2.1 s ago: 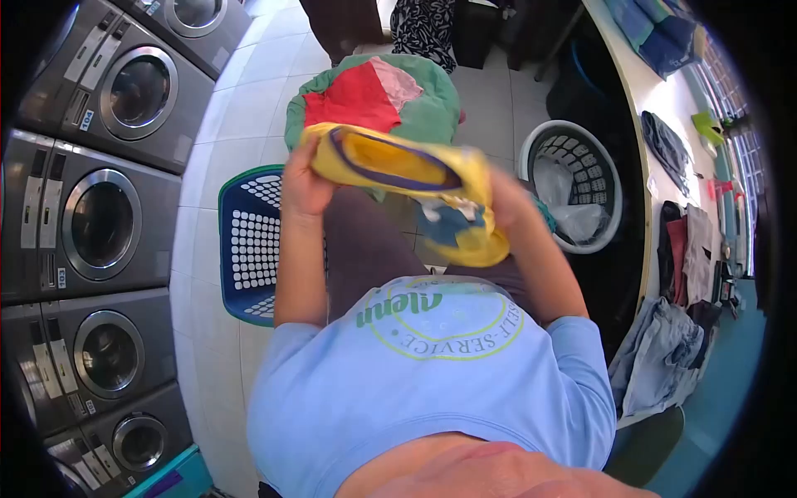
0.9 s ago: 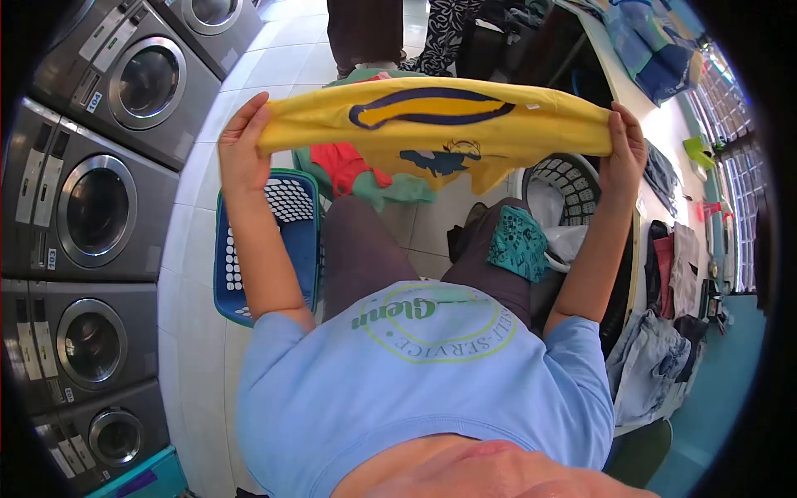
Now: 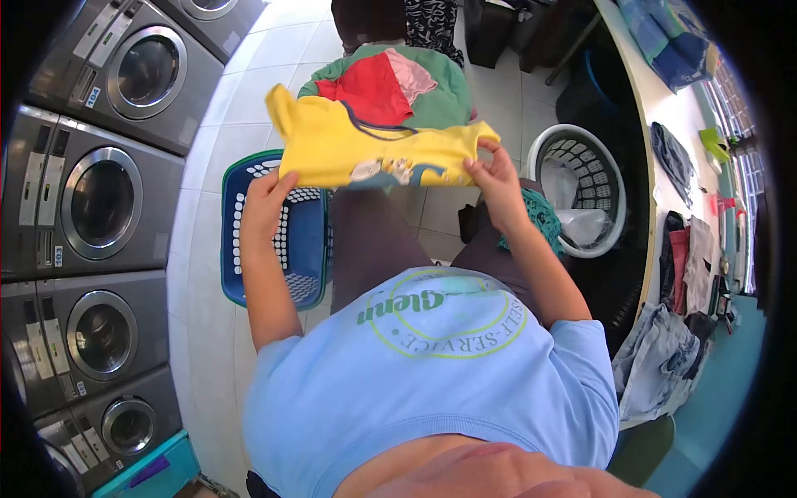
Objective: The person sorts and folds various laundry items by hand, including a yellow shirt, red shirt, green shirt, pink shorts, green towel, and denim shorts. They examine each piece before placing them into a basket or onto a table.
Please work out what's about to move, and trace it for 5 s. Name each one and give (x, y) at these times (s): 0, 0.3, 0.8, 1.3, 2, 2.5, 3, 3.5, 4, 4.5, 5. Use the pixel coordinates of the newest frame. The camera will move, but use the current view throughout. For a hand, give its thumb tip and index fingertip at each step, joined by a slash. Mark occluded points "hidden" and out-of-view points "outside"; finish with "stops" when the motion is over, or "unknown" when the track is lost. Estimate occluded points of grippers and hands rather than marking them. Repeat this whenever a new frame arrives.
yellow cartoon shirt with navy collar: (380, 152) (380, 220) stops
red tank top: (367, 92) (367, 92) (365, 101) (443, 165) (458, 190) (450, 198) (486, 203) (520, 195) (500, 221) (464, 167) (475, 75)
left hand: (294, 174)/(302, 172) (304, 197)/(298, 205) (354, 127)/(350, 124) (391, 152)/(389, 145) (438, 175)/(452, 170) (414, 171)/(423, 161) (454, 218)/(472, 221) (416, 244)/(414, 218) (394, 196)/(405, 189) (295, 152)/(319, 142) (345, 72)/(349, 49)
right hand: (467, 161)/(475, 144) (449, 243)/(450, 222) (453, 226)/(439, 223) (449, 161)/(436, 147) (459, 156)/(451, 154) (469, 200)/(473, 194) (519, 193)/(478, 160) (568, 164)/(560, 154) (547, 204)/(548, 193) (592, 153)/(581, 149) (603, 127)/(597, 106)

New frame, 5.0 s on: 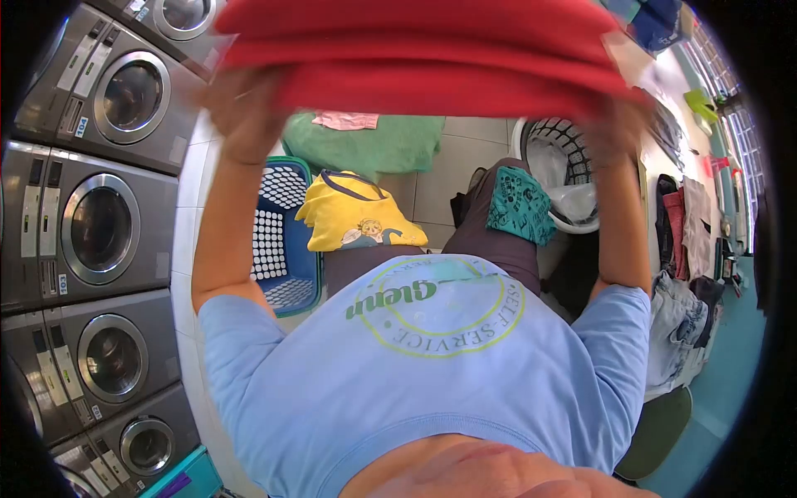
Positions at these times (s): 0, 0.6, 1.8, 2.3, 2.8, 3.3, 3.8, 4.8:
red tank top: (423, 56) (424, 101) (359, 190) (362, 148) (349, 182) (360, 204) (353, 209) (298, 137)
left hand: (298, 74)/(298, 52) (330, 82)/(332, 75) (301, 148)/(323, 133) (303, 141)/(291, 102) (283, 203)/(282, 189) (307, 189)/(305, 187) (297, 208)/(309, 216) (226, 147)/(218, 141)
right hand: (573, 92)/(564, 72) (525, 72)/(519, 67) (425, 174)/(397, 188) (467, 110)/(457, 88) (418, 194)/(411, 178) (452, 205)/(448, 197) (399, 217)/(395, 213) (457, 72)/(458, 69)

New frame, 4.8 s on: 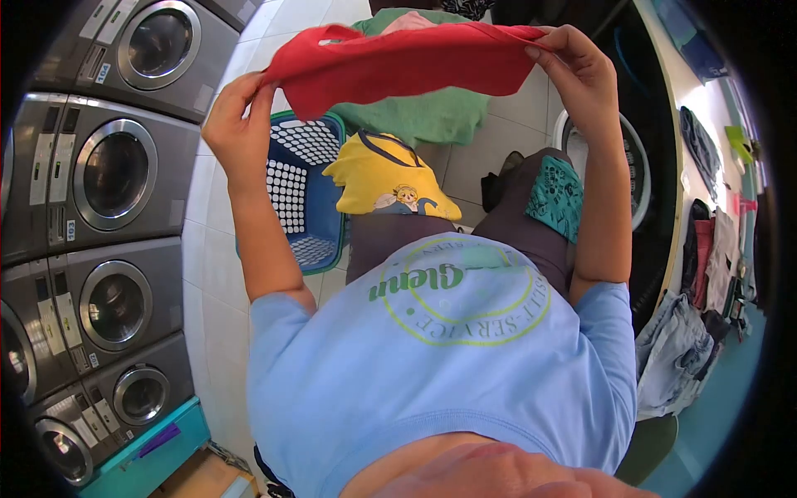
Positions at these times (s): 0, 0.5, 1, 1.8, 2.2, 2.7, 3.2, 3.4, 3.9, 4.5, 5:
red tank top: (401, 65) (409, 111) (384, 91) (392, 182) stops
teal printed shirt: (555, 197) (555, 197) (555, 197) (558, 198) (556, 200) (569, 146) (566, 139) (508, 153) (482, 147) (464, 179) (420, 186)
left hand: (266, 86)/(259, 79) (298, 84)/(303, 72) (295, 128)/(301, 117) (445, 214)/(444, 158) (504, 208)/(508, 160) (485, 135)/(494, 128) (466, 92)/(476, 80) (467, 102)/(487, 96) (391, 105)/(428, 105) (403, 148)/(405, 151) (358, 151)/(367, 143)
right hand: (534, 50)/(536, 46) (530, 62)/(522, 46) (488, 92)/(478, 88) (565, 179)/(573, 168) (546, 179)/(553, 173) (646, 106)/(650, 100) (666, 109)/(655, 102) (609, 123)/(582, 119) (582, 161)/(560, 139) (514, 186)/(500, 187) (528, 145)/(525, 137)

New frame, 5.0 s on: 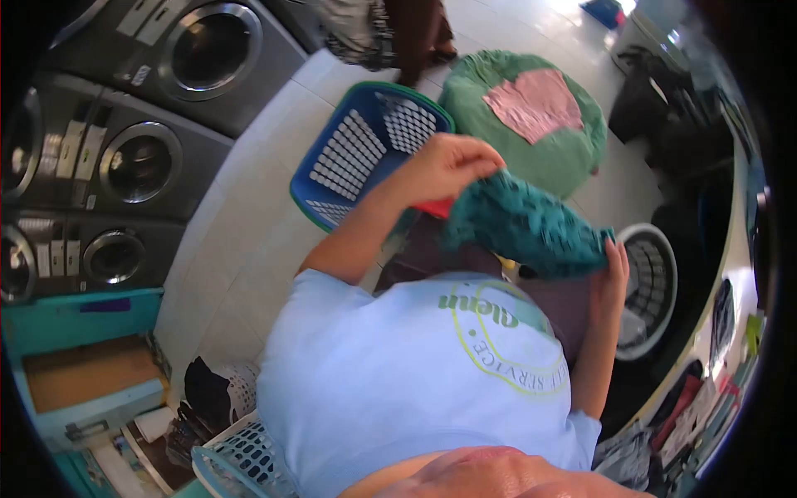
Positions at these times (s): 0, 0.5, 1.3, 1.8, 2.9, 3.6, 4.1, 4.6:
teal printed shirt: (529, 227) (494, 162) (485, 199) stops
pink shorts: (534, 105) (534, 105) (542, 101) (551, 162) (562, 221) (586, 277) (602, 198) (645, 171)
left hand: (492, 167)/(500, 165) (424, 160)/(428, 159) (536, 136)/(527, 129) (534, 213)/(539, 209) (562, 199)/(557, 183) (593, 279)/(604, 288) (553, 185)/(566, 177) (589, 151)/(603, 120)
right hand: (607, 241)/(607, 234) (547, 242)/(546, 221) (548, 262)/(547, 245) (547, 213)/(545, 199) (574, 220)/(558, 213) (617, 257)/(602, 230) (560, 298)/(567, 283) (649, 179)/(664, 182)

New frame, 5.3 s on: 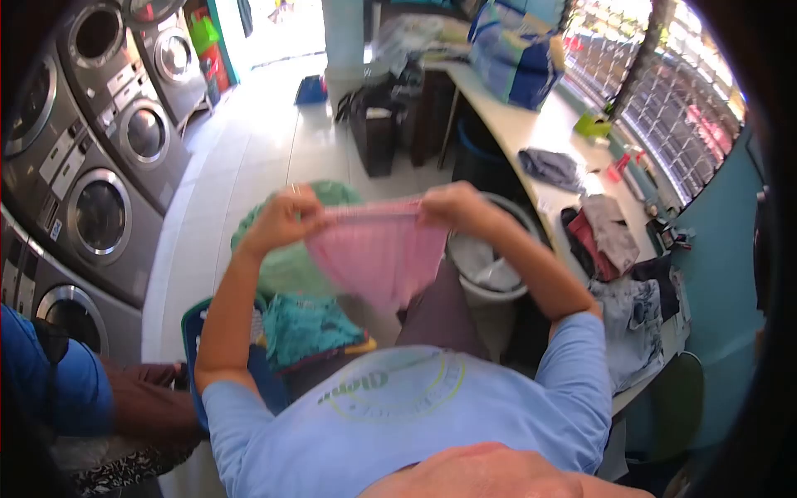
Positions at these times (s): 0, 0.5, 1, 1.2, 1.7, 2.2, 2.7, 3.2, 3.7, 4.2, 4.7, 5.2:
pink shorts: (377, 251) (374, 215) (361, 234) (387, 237) (498, 189) (547, 124) (544, 159) stops
green towel: (293, 255) (293, 255) (293, 255) (293, 255) (293, 255) (293, 255) (293, 255) (293, 255) (293, 255) (293, 255) (264, 203) (290, 218)
blue laundry basket with green rim: (230, 355) (230, 355) (230, 355) (230, 355) (230, 355) (230, 355) (231, 359) (220, 370) (214, 373) (219, 364) stops
left hand: (329, 223)/(315, 220) (330, 202)/(323, 202) (315, 206)/(311, 205) (351, 231)/(345, 223) (350, 305)/(345, 272) (329, 339)/(305, 306) (262, 282)/(259, 287) (239, 323)/(235, 314) (289, 314)/(294, 320) (293, 308)/(300, 311) (253, 309)/(254, 301) (282, 231)/(296, 212)
right hand: (423, 222)/(429, 215) (413, 194)/(417, 189) (407, 212)/(403, 215) (396, 223)/(383, 216) (531, 155)/(525, 135) (545, 123)/(548, 117) (427, 280)/(426, 267) (415, 273)/(419, 260) (409, 270)/(413, 259) (402, 271)/(407, 260) (404, 270)/(409, 260) (323, 233)/(320, 210)

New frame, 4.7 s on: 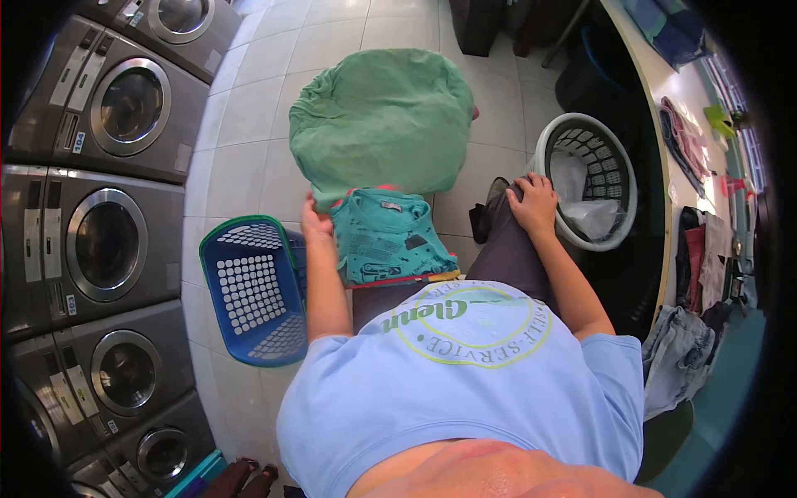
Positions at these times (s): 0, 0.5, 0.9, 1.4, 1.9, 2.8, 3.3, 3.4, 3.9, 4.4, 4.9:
green towel: (381, 122) (387, 101) (303, 86) (433, 107) (493, 307) (493, 88) (523, 72) (529, 68) (521, 194) (529, 138) (546, 246)
left hand: (313, 197)/(315, 186) (392, 152)/(430, 131) (101, 131)/(90, 115) (88, 198)/(90, 190) (345, 430)/(354, 437) unknown
right hand: (511, 194)/(519, 182) (437, 140)/(439, 107) (620, 30)/(614, 15) unknown

